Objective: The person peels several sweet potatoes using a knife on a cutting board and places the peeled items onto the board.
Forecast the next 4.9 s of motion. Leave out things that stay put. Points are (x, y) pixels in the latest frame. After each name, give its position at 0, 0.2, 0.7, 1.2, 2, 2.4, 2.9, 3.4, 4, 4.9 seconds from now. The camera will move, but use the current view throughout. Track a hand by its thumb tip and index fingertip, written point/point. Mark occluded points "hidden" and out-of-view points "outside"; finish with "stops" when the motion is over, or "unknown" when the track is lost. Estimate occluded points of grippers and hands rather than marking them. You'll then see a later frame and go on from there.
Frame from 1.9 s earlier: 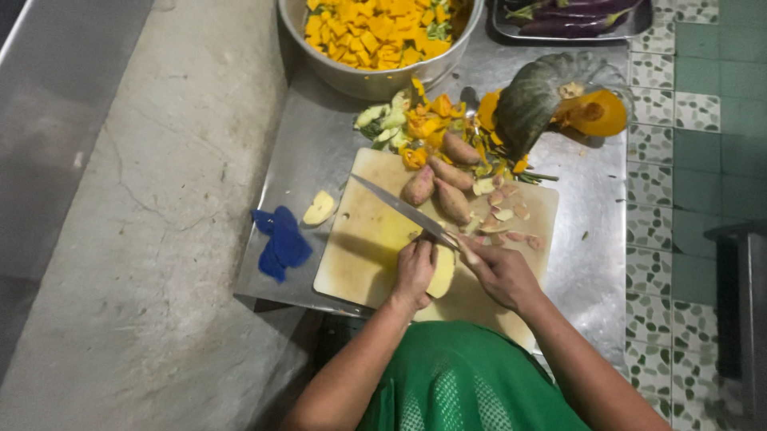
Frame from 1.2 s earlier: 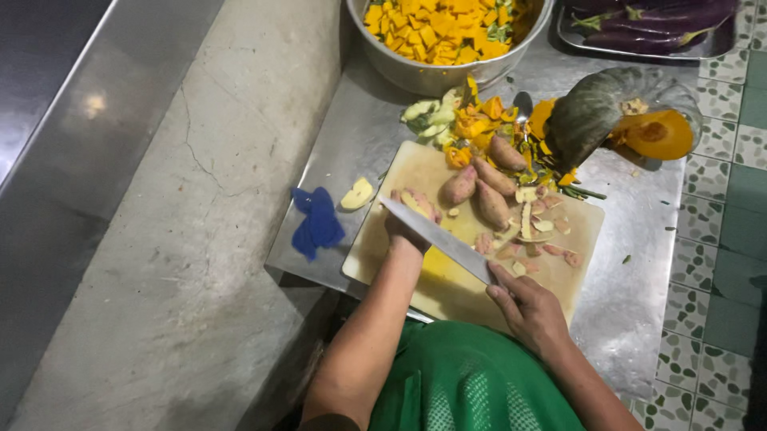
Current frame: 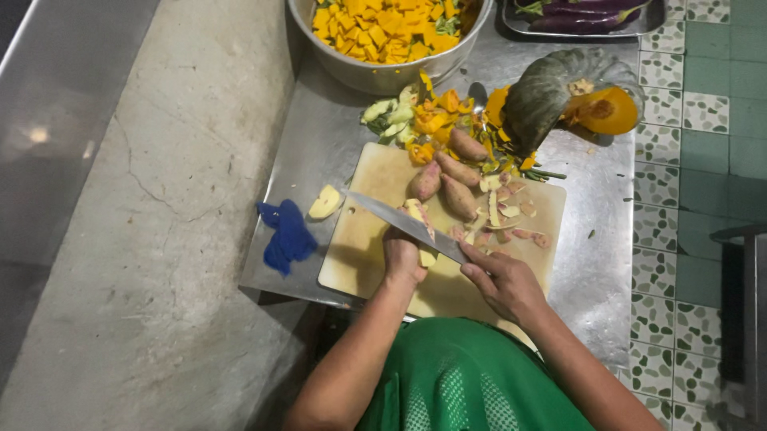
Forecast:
large kitchen knife: (424, 235) (429, 221) (440, 224) (432, 251) (422, 244) (416, 240) (417, 238) (424, 212) (426, 237) (409, 223)
long slender sweet potato: (421, 235) (437, 247) (408, 226) (399, 215) (410, 220) (413, 218) (416, 223) (435, 249) (397, 208) (417, 227)
left hand: (402, 208)/(419, 210) (424, 217)/(441, 221) (388, 197)/(408, 194) (375, 194)/(401, 198) (405, 199)/(417, 205) (403, 203)/(416, 200) (404, 207)/(417, 203) (421, 222)/(439, 217) (382, 197)/(396, 194) (402, 214)/(413, 212)
right hand: (465, 269)/(463, 243) (466, 261)/(463, 236) (476, 263)/(475, 241) (478, 288)/(477, 258) (465, 278)/(462, 251) (465, 277)/(461, 248) (465, 274)/(460, 246) (460, 249)/(456, 226) (470, 275)/(466, 250) (453, 263)/(452, 239)

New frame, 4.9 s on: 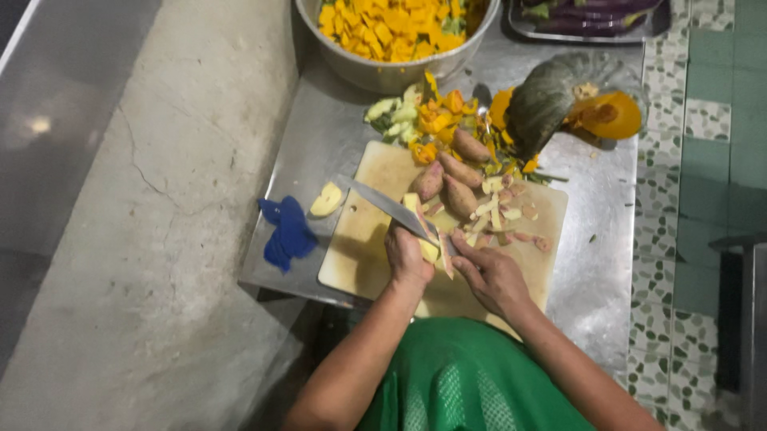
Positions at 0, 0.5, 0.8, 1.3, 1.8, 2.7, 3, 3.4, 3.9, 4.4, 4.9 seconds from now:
large kitchen knife: (413, 223) (455, 212) (457, 233) (435, 249) (433, 235) (428, 225) (455, 200) (470, 208) (450, 247) (433, 254) (424, 248)
long slender sweet potato: (421, 227) (429, 231) (399, 211) (391, 199) (429, 233) (432, 261) (432, 242) (424, 235) (387, 202) (393, 208) (424, 225)
left hand: (406, 214)/(417, 212) (417, 211)/(439, 216) (371, 186)/(398, 184) (359, 184)/(386, 179) (405, 211)/(427, 212) (431, 233)/(443, 236) (421, 222)/(439, 227) (420, 238)/(409, 221) (359, 184)/(379, 168) (371, 185)/(392, 194) (410, 197)/(430, 189)
right hand: (457, 263)/(456, 239) (480, 235)/(480, 260) (479, 258)/(474, 274) (483, 289)/(482, 261) (472, 267)/(471, 240) (460, 255)/(457, 233) (468, 217)/(465, 239) (488, 226)/(484, 252) (487, 286)/(479, 262) (485, 291)/(484, 261) (469, 281)/(463, 255)

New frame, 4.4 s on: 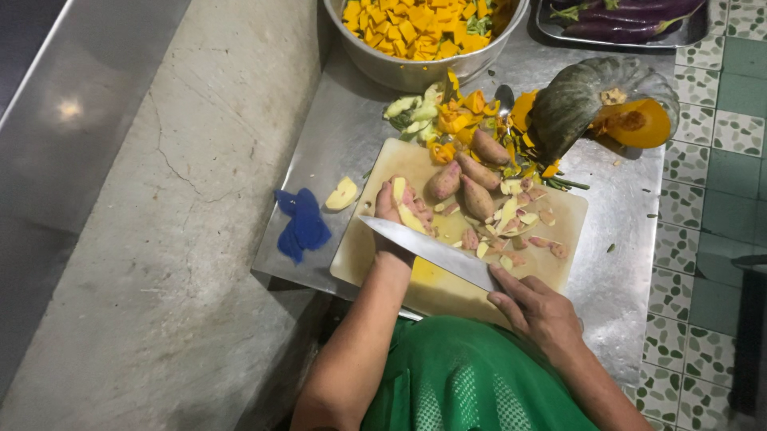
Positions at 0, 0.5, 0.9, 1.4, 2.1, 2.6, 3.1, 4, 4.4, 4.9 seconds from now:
large kitchen knife: (443, 256) (435, 250) (428, 240) (475, 244) (430, 250) (420, 242) (466, 237) (470, 231) (453, 214) (463, 256)
long slender sweet potato: (406, 208) (437, 226) (452, 249) (432, 235) (434, 237) (446, 252) (445, 248) (438, 276) (417, 219) (439, 187)
left hand: (386, 183)/(406, 194) (425, 198)/(445, 191) (439, 214)/(452, 213) (415, 200)/(440, 191) (411, 200)/(433, 214) (421, 215)/(445, 217) (425, 213)/(455, 207) (432, 285)/(443, 272) (413, 202)/(425, 201) (431, 162)/(447, 171)
right hand: (494, 298)/(494, 267) (478, 287)/(474, 259) (472, 280)/(470, 253) (497, 279)/(491, 256) (477, 287)/(474, 257) (468, 276)/(462, 249) (489, 261)/(481, 281) (463, 259)/(454, 257) (456, 253)/(440, 269) (479, 313)/(489, 290)

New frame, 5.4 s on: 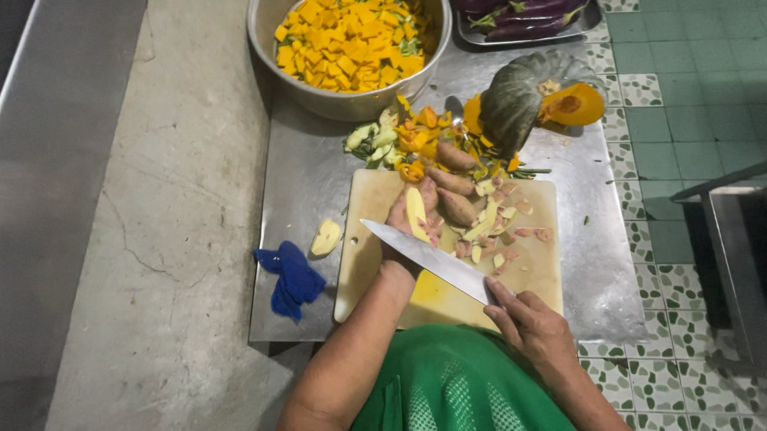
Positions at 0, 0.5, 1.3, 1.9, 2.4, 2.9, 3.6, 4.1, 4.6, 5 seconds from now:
large kitchen knife: (441, 263) (423, 261) (449, 252) (415, 265) (421, 257) (474, 232) (504, 267) (480, 312) (464, 271) (451, 259)
long slender sweet potato: (417, 215) (416, 231) (404, 228) (415, 232) (425, 250) (392, 239) (326, 222) stops
plump pinkish sweet potato: (424, 202) (424, 202) (424, 202) (424, 202) (424, 202) (424, 202) (424, 202) (398, 208) (399, 253) (403, 251)
left hand: (416, 189)/(431, 183) (405, 215)/(421, 187) (386, 208)/(411, 200) (397, 209)/(418, 194) (406, 224)/(429, 217) (402, 231)/(399, 214) (399, 216)/(370, 188) (408, 224)/(393, 204) (398, 266)/(402, 244) (405, 255)/(406, 238)
right hand: (492, 312)/(491, 282) (466, 296)/(461, 269) (478, 285)/(471, 264) (462, 298)/(455, 270) (452, 284)/(443, 262) (485, 265)/(476, 263) (511, 301)/(503, 314) (508, 333)/(508, 333) (503, 309)/(482, 272) (482, 300)/(465, 262)

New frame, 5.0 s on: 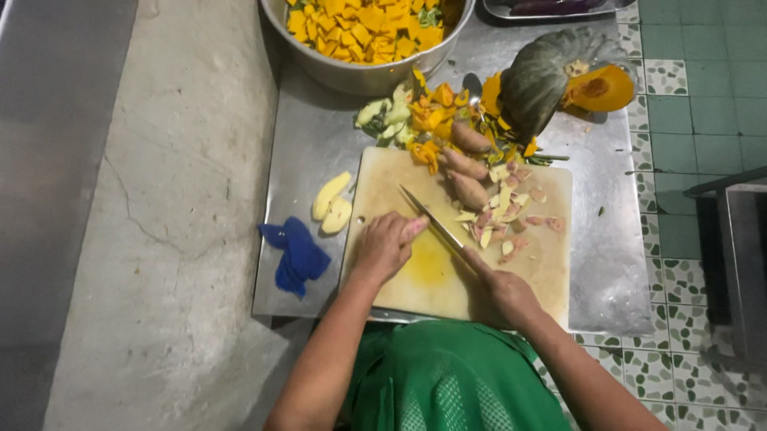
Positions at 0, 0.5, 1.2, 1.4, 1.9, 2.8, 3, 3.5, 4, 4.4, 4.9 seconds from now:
large kitchen knife: (455, 243) (476, 256) (449, 259) (451, 250) (471, 252) (442, 247) (440, 241) (435, 237) (429, 234) (432, 228) (430, 248)
plump pinkish sweet potato: (407, 231) (403, 225) (405, 238) (407, 233) (395, 210) (402, 211) (416, 219) (425, 222) (435, 238) (446, 274) (388, 206)
left hand: (409, 235)/(411, 217) (417, 234)/(398, 221) (415, 256)/(398, 238) (413, 246)/(397, 230) (376, 190)/(384, 189) (387, 196)/(396, 207) (403, 203)/(407, 205) (416, 207)/(420, 200) (428, 215)/(437, 213) (450, 246)/(462, 248) (370, 188)/(382, 189)
right hand: (483, 287)/(469, 247) (504, 304)/(497, 258) (482, 306)/(465, 261) (475, 282)/(475, 250) (496, 294)/(493, 271) (481, 291)/(480, 266) (474, 284)/(474, 260) (473, 280)/(470, 253) (474, 276)/(469, 248) (460, 247)/(458, 242) (472, 289)/(469, 264)

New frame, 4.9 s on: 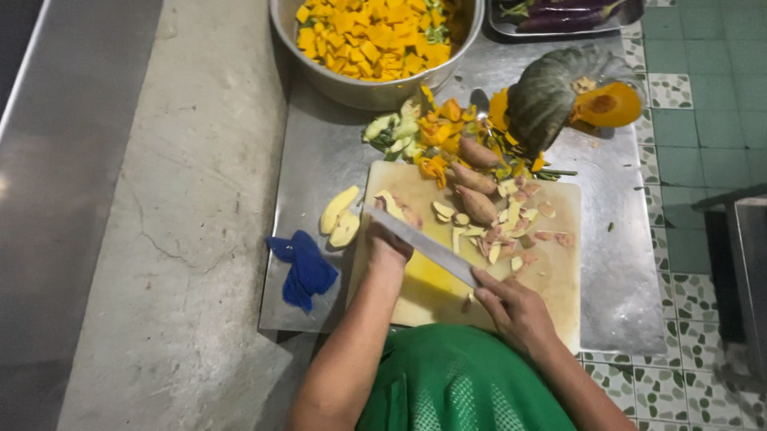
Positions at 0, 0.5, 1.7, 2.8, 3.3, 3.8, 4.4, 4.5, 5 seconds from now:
large kitchen knife: (437, 254) (434, 245) (467, 210) (440, 222) (434, 226) (457, 230) (424, 243) (420, 245) (422, 237)
plump pinkish sweet potato: (395, 213) (402, 215) (460, 268) (442, 243) (443, 252) (414, 233) (398, 214) (397, 216) (421, 233)
left hand: (377, 195)/(389, 196) (388, 202)/(402, 205) (451, 238)/(459, 238) (431, 217)/(440, 213) (427, 230)/(437, 225) (400, 209)/(419, 212) (375, 202)/(391, 206) (377, 200)/(393, 209) (405, 214)/(417, 220)
right hand: (480, 295)/(477, 269) (480, 288)/(479, 261) (481, 236)/(474, 221) (481, 264)/(476, 245) (469, 266)/(468, 246) (474, 247)/(474, 266) (466, 281)/(463, 256) (464, 282)/(460, 256) (459, 273)/(457, 249)

